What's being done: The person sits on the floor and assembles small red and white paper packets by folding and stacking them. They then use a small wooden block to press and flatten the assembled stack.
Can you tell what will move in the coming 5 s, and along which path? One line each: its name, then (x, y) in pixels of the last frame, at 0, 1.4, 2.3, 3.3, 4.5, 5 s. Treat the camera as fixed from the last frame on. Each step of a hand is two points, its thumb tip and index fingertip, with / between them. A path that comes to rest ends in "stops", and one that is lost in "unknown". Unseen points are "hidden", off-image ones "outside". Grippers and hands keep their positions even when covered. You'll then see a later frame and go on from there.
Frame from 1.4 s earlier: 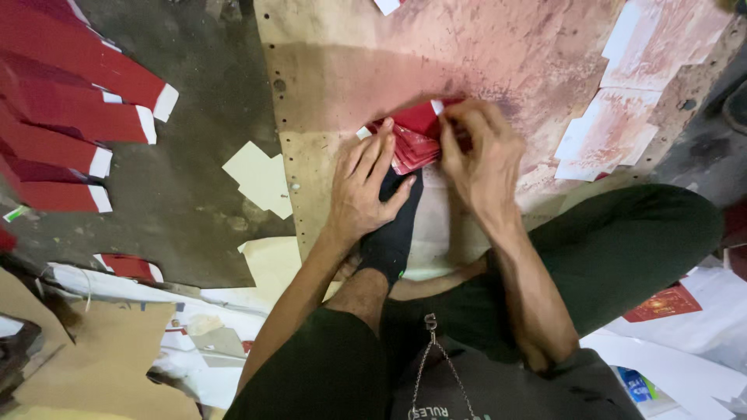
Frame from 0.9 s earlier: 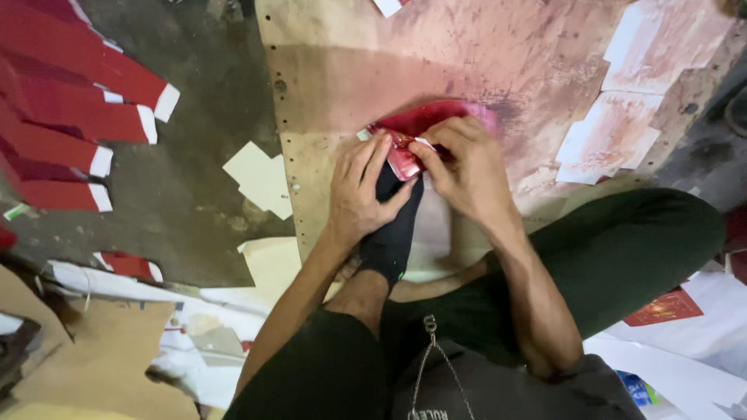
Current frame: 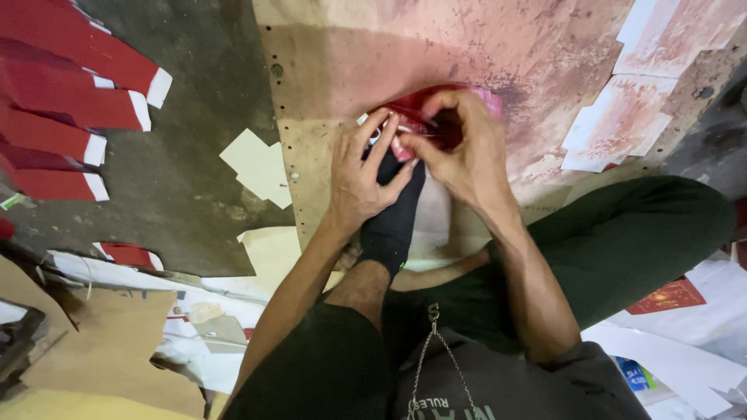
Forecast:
stack of red and white paper packets: (425, 117) (417, 112) (427, 105) (466, 108) (481, 114) (481, 114)
stack of red and white paper packets: hidden hidden hidden hidden outside (438, 160)
left hand: (404, 168)/(389, 122) (404, 157)/(389, 116) (404, 155)/(376, 112) (459, 196)/(468, 125) outside (425, 161)/(419, 119)
right hand: (410, 135)/(433, 105) (423, 116)/(435, 94) (403, 136)/(428, 99) (490, 137)/(512, 108) (575, 159)/(623, 146) (458, 169)/(459, 162)

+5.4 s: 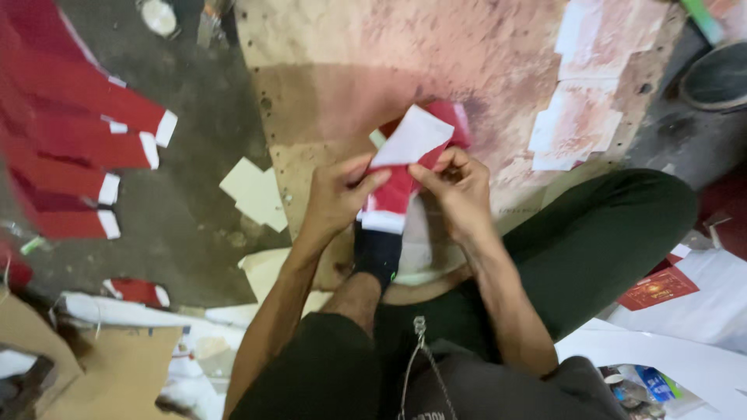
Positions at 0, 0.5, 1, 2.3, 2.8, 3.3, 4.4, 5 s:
stack of red and white paper packets: (403, 163) (426, 151) (428, 133) (419, 132) (416, 140) (411, 121) (406, 137) (413, 132)
left hand: (399, 171)/(400, 153) (399, 154)/(411, 127) (392, 133)/(404, 109) (394, 173)/(406, 140) (395, 172)/(404, 132) (392, 173)/(399, 138) (391, 183)/(395, 146) (396, 178)/(400, 142)
right hand: (416, 161)/(433, 167) (422, 155)/(437, 151) outside (448, 138)/(464, 123) (425, 146)/(437, 114) (439, 130)/(457, 109) (444, 133)/(451, 127) (423, 143)/(442, 112)

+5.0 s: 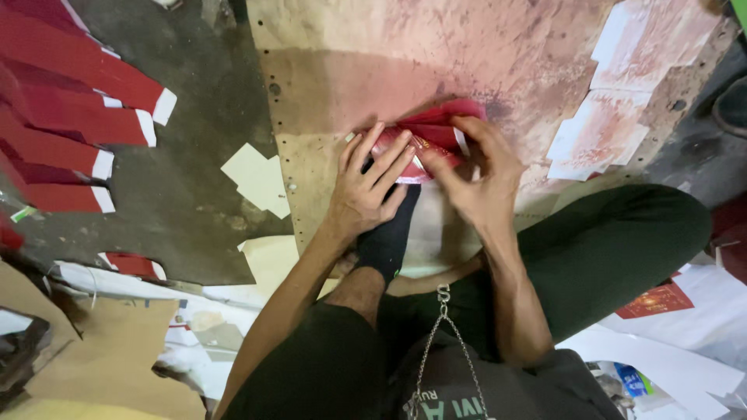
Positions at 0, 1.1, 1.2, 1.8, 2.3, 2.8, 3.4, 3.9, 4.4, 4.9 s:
stack of red and white paper packets: (427, 142) (423, 144) (424, 153) (419, 137) (414, 149) (419, 132) (416, 133) (415, 133) (411, 139) (390, 161)
left hand: (406, 186)/(412, 151) (401, 183)/(407, 146) (400, 182)/(406, 145) (403, 185)/(402, 147) (403, 186)/(400, 146) (405, 187)/(401, 147) (403, 187)/(396, 149) (404, 182)/(396, 143) (386, 190)/(376, 151) (389, 189)/(374, 149)
right hand: (438, 156)/(459, 126) (436, 152)/(459, 125) (453, 137)/(465, 126) (444, 130)/(457, 116) (430, 148)/(440, 133) (428, 144)/(445, 123) (416, 157)/(437, 129) (422, 150)/(440, 124) (424, 134)/(436, 113) (404, 142)/(409, 134)

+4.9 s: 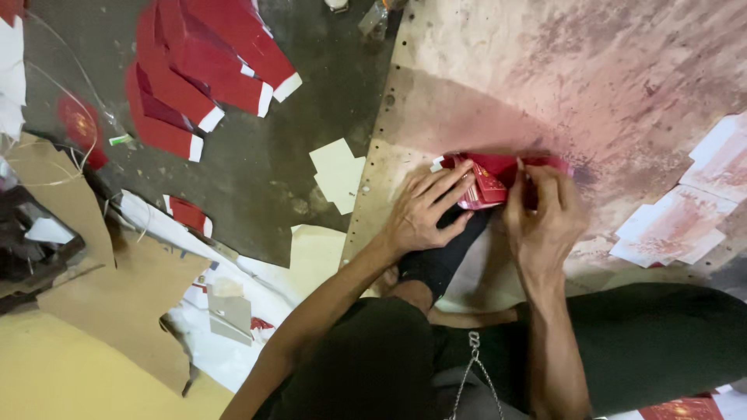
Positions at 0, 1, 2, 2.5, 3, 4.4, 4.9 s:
stack of red and white paper packets: (490, 178) (500, 166) (504, 159) (500, 152) (504, 149) (524, 154) (567, 168)
left hand: (472, 204)/(475, 163) (470, 202)/(470, 160) (467, 197)/(468, 161) (469, 197)/(472, 164) (463, 192)/(466, 163) (495, 145)/(491, 134) (494, 170)/(496, 139)
right hand: (516, 165)/(525, 159) (510, 167)/(519, 150) (489, 182)/(523, 155) (481, 179)/(516, 147) (486, 170)/(515, 143) (487, 193)/(504, 169) (521, 126)/(539, 104)

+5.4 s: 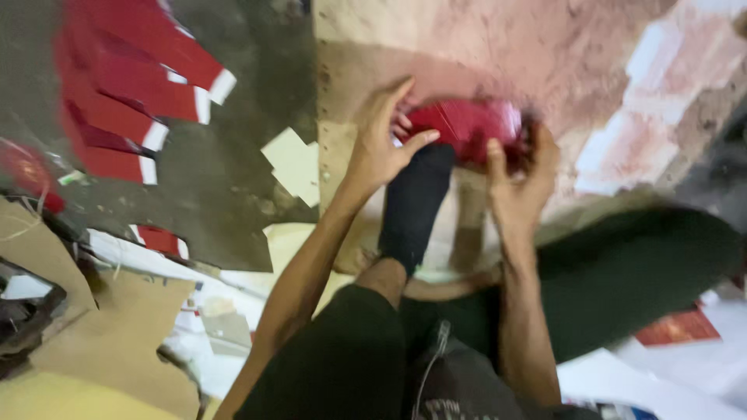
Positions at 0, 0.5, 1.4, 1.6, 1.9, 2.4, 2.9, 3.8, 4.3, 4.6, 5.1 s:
stack of red and white paper packets: (462, 128) (475, 142) (476, 167) (474, 131) (440, 147) (447, 145) (447, 144) (455, 106) (454, 91) (447, 110) (432, 129)
left hand: (433, 141)/(414, 89) (455, 139)/(450, 104) (452, 162)/(454, 118) (440, 174)/(470, 110) (443, 169)/(455, 102) (443, 155)/(435, 114) (436, 133)/(440, 116) (456, 126)/(440, 103) (428, 120)/(418, 105) (428, 120)/(425, 100) (421, 158)/(427, 144)
right hand: (508, 147)/(545, 128) (496, 153)/(603, 119) (564, 142)/(618, 110) (423, 200)/(490, 139) (444, 163)/(507, 96) (447, 200)/(505, 131) (419, 185)/(456, 121) (510, 52)/(495, 47) (522, 57)/(515, 51) (486, 98)/(516, 57) (450, 120)/(477, 71)

